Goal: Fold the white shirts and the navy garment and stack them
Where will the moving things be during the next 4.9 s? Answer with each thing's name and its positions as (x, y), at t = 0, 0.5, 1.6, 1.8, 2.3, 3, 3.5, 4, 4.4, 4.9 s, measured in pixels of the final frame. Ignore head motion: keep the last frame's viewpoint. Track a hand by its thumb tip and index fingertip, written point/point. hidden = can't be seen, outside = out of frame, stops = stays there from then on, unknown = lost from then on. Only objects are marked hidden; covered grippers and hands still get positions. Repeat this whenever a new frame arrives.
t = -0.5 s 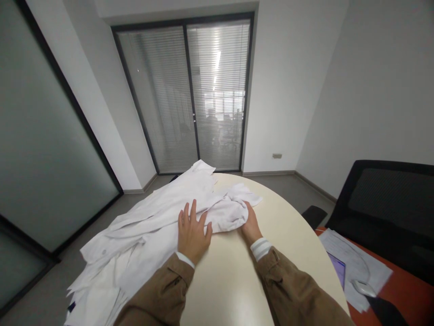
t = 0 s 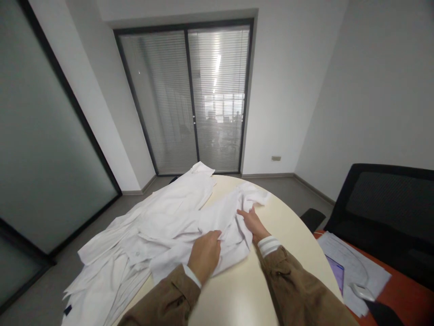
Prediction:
white button-up shirt: (207, 237) (231, 264) (218, 251) (213, 256) (212, 260) (216, 251) (224, 255) (222, 261) (225, 269) (226, 263)
left hand: (217, 243)/(222, 235) (235, 254)/(224, 234) (184, 211)/(175, 205) (200, 225)/(196, 204) (191, 242)/(199, 233) (238, 310)/(245, 289) (223, 280)/(225, 265) outside (226, 253)/(224, 264) (231, 300)/(240, 261)

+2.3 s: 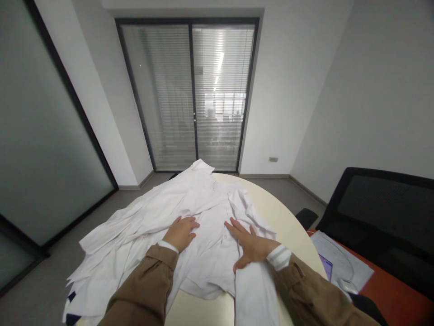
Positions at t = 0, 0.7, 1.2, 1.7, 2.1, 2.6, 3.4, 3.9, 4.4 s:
white button-up shirt: (214, 251) (219, 242) (226, 246) (225, 251) (230, 257) (229, 253) (228, 254) (232, 257) (231, 255)
left hand: (193, 235)/(200, 227) (238, 295)/(245, 277) (224, 269)/(226, 256) (241, 315)/(243, 311) (228, 244)/(226, 254) (232, 286)/(241, 252) (189, 242)/(196, 231) (228, 271)/(244, 247) (223, 244)/(224, 246)
right hand: (237, 272)/(227, 222) (247, 252)/(243, 215) (273, 275)/(246, 225) (250, 223)/(258, 229) (238, 218)/(233, 209) (262, 239)/(258, 225) (264, 208)/(263, 203) (234, 230)/(248, 241) (234, 227)/(231, 221)

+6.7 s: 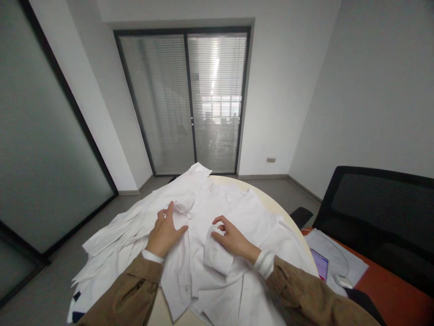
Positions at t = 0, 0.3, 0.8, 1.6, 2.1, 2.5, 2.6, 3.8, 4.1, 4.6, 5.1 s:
left hand: (185, 224)/(171, 202) (175, 224)/(175, 220) (185, 213)/(177, 195) (193, 241)/(192, 220) (188, 235)/(194, 224) (187, 238)/(187, 235) (188, 239)/(187, 236) (186, 211)/(191, 208) (251, 276)/(257, 266) (188, 219)/(184, 206) (187, 223)/(189, 215)
right hand: (212, 233)/(213, 225) (207, 291)/(201, 231) (209, 303)/(195, 261) (200, 261)/(201, 231) outside/(187, 272) (199, 317)/(193, 291) (192, 284)/(198, 266) (233, 221)/(233, 222) (241, 204)/(233, 218) (234, 241)/(241, 241) (271, 252)/(268, 249)

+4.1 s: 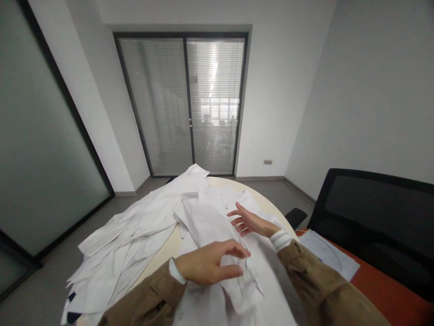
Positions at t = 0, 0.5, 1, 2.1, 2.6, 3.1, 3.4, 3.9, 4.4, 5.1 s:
white button-up shirt: (224, 256) (222, 256) (222, 253) (222, 255) (218, 241) (217, 241) (217, 243) (222, 248) (223, 246) (225, 249)
left hand: (243, 271)/(249, 262) (185, 220)/(181, 207) (183, 223)/(186, 215) (186, 224)/(189, 219) (189, 226)/(195, 226) (179, 221)/(184, 218) (182, 217)/(187, 216) (184, 215)/(184, 207) (187, 211)/(187, 213) (183, 218)/(183, 219)
right hand: (236, 204)/(228, 218) (229, 240)/(235, 240) (264, 250)/(261, 247) (241, 220)/(244, 219) (194, 201)/(199, 200) (202, 195)/(205, 197) (211, 209)/(213, 203) (244, 204)/(246, 197) (257, 202)/(254, 201) (211, 235)/(214, 215)

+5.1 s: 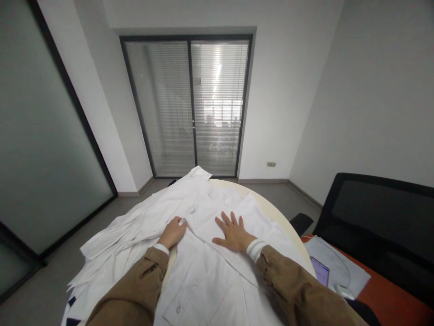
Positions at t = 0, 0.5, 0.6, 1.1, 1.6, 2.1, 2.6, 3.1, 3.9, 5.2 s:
white button-up shirt: (227, 257) (231, 259) (232, 259) (233, 256) (237, 256) (241, 255) (240, 253) (235, 246) stops
left hand: (185, 223)/(184, 223) (207, 224)/(207, 215) (210, 229)/(212, 219) (214, 247)/(213, 242) (223, 264)/(230, 245) (236, 276)/(239, 274) (240, 289)/(245, 273) (226, 267)/(233, 253) (232, 267)/(233, 244) (213, 243)/(213, 231)
right hand: (213, 242)/(216, 220) (212, 217)/(210, 213) (213, 210)/(211, 213) (217, 221)/(214, 211) (222, 214)/(221, 212) (226, 216)/(222, 214) (230, 219)/(224, 210) (215, 203)/(218, 193) (220, 200)/(219, 194) (214, 209)/(212, 197)

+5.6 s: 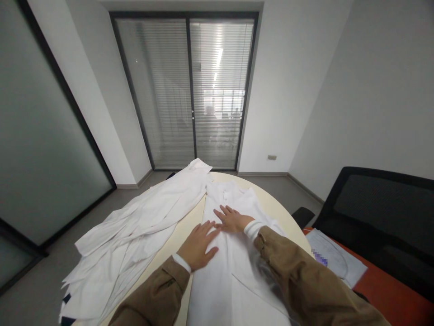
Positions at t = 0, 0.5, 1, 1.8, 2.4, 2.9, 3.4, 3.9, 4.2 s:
white button-up shirt: (234, 251) (238, 260) (239, 260) (226, 257) (229, 254) (228, 249) (227, 246) stops
left hand: (213, 247)/(220, 229) (220, 284)/(227, 244) (217, 283)/(227, 245) (217, 284)/(227, 246) (219, 280)/(229, 243) (253, 325)/(261, 294) outside outside (233, 300)/(242, 259)
right hand: (214, 227)/(214, 210) (256, 207)/(260, 207) (258, 216)/(263, 217) (238, 216)/(230, 212) (230, 217)/(226, 213) (232, 218)/(228, 213) (233, 218)/(228, 213) (232, 214)/(228, 213) (232, 215)/(228, 213)

